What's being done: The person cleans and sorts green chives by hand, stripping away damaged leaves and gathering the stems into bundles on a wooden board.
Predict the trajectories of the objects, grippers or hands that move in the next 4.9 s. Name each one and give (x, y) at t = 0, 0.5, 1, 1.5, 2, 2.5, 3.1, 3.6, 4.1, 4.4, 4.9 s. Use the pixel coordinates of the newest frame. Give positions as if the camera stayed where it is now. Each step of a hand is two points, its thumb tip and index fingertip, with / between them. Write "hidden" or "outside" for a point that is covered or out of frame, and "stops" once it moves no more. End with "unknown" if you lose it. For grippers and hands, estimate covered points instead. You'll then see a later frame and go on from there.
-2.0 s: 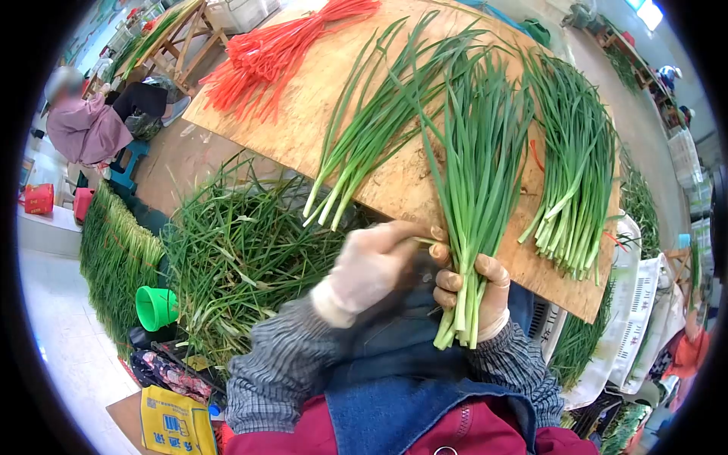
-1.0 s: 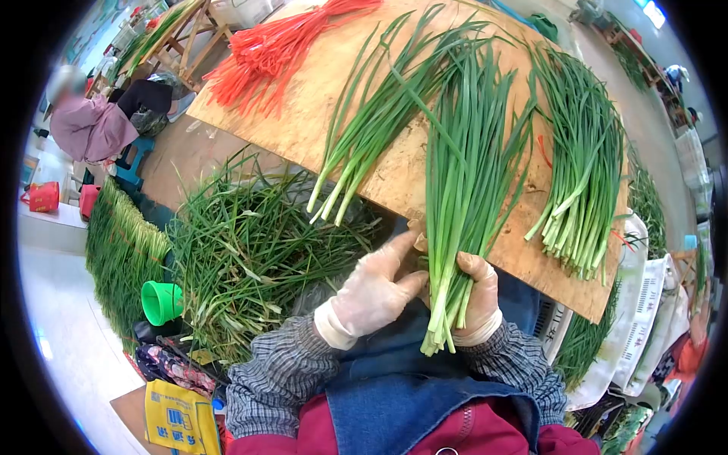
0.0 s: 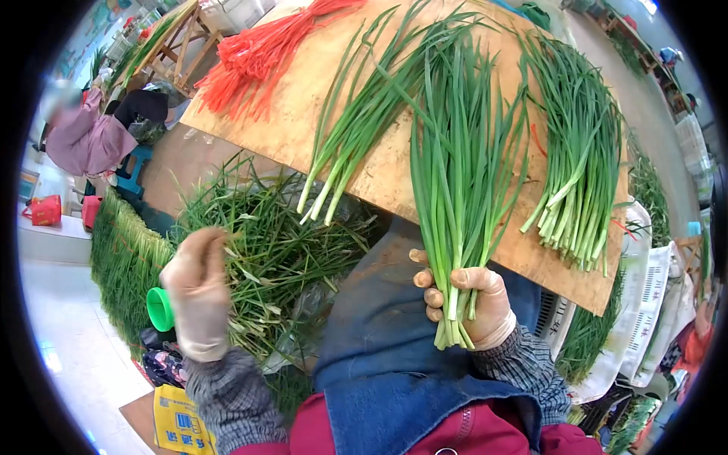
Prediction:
large bunch of cleaned chives: (462, 188) (482, 152) (462, 167) (393, 167) (385, 200) (407, 64) (468, 2) (484, 8) (641, 129) (613, 166) (594, 170)
left hand: (225, 243)/(227, 230) (326, 193)/(335, 205) (401, 322)/(409, 268) (398, 272)/(373, 209) (389, 278)/(384, 239) (420, 221)/(382, 105) (469, 108)/(432, 24) (478, 92)/(456, 36) (680, 101)/(640, 88) (646, 139)/(611, 145) (607, 130)/(587, 119)
right hand: (458, 271)/(417, 255) (463, 232)/(434, 215) (433, 247)/(410, 229) (347, 307)/(349, 289) (423, 237)/(411, 232) (359, 114)/(402, 55) (438, 35)/(464, 8) (464, 26)/(470, 5) (654, 35)/(635, 34) (634, 111)/(625, 115) (611, 119)/(624, 124)

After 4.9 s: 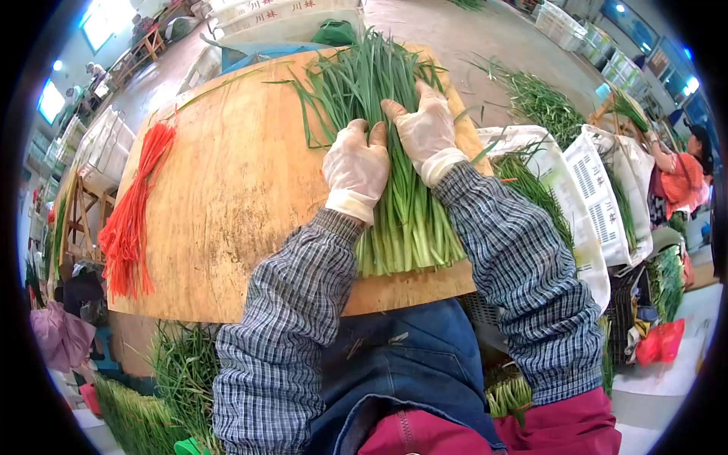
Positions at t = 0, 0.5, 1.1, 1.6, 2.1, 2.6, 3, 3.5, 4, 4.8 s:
bunch of untrimmed chives: hidden hidden hidden hidden hidden hidden hidden (505, 286) (504, 286) (539, 279)
left hand: (381, 123)/(362, 125) (388, 233)/(391, 209) (194, 218)/(194, 216) (368, 218)/(371, 217) (361, 202)/(348, 191) (312, 222)/(321, 223) (428, 331)/(435, 335) (460, 321)/(461, 324) (457, 318)/(460, 321) (547, 294)/(535, 314)
right hand: (383, 105)/(410, 91) (358, 134)/(358, 123) (360, 133)/(358, 124) (362, 137)/(361, 115) (356, 152)/(360, 121) (593, 137)/(583, 121) (580, 295)/(577, 293) (517, 337)/(530, 334) (526, 336)/(528, 333) (557, 308)/(555, 313)

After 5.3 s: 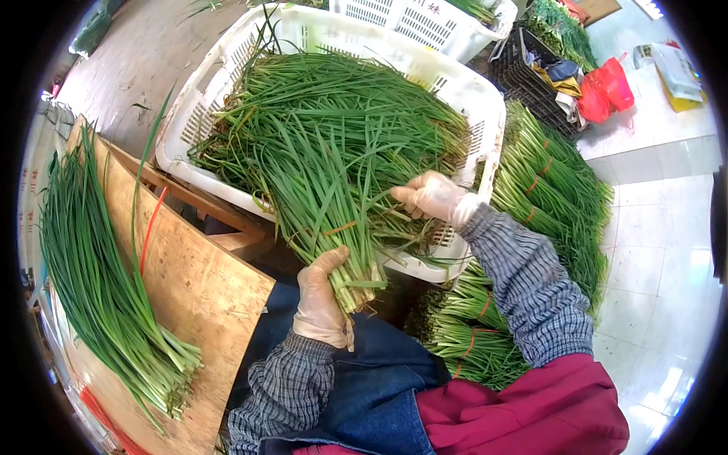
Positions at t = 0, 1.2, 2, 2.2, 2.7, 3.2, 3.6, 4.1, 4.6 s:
bunch of untrimmed chives: (318, 205) (327, 203) hidden hidden (176, 452) (150, 416) (148, 418) (162, 433) outside
left hand: (342, 250)/(353, 239) (374, 262)/(377, 250) unknown
right hand: (392, 202)/(403, 209) (356, 246)/(369, 245) unknown

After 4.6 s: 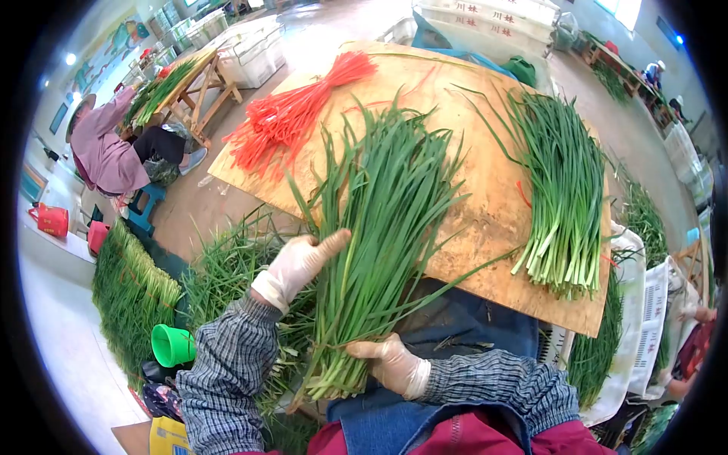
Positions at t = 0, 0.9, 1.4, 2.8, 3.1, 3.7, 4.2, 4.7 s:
bunch of untrimmed chives: (373, 245) (351, 152) (397, 10) (388, 66) (377, 82) (433, 71) (446, 91) (449, 65)
left hand: (346, 234)/(327, 253) (352, 253)/(327, 163) (416, 11)/outside (306, 308)/(287, 279) (290, 313)/(274, 287) (285, 305)/(273, 286) (401, 298)/(398, 267) (384, 285)/(394, 259)
right hand: (348, 346)/(339, 329) (318, 191)/(325, 142) outside outside outside outside outside outside

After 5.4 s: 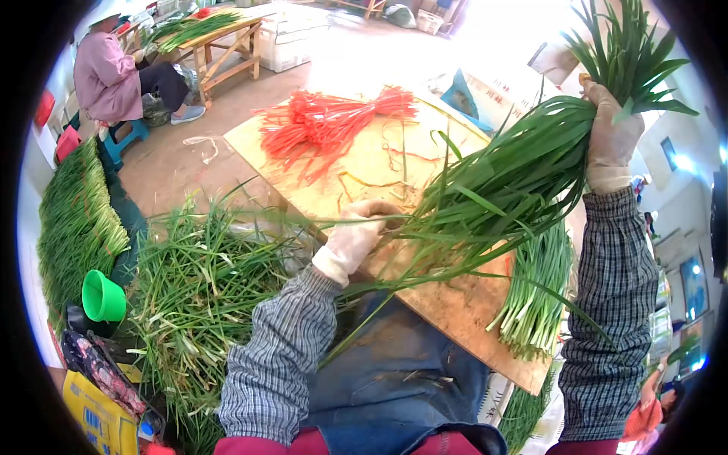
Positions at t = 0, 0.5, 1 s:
bunch of untrimmed chives: (518, 171) (523, 177) (539, 186)
left hand: (393, 225)/(400, 217) (438, 229)/(428, 193) (436, 225)/(442, 200)
right hand: (588, 80)/(589, 77) (594, 98)/(591, 92) (622, 82)/(609, 77)

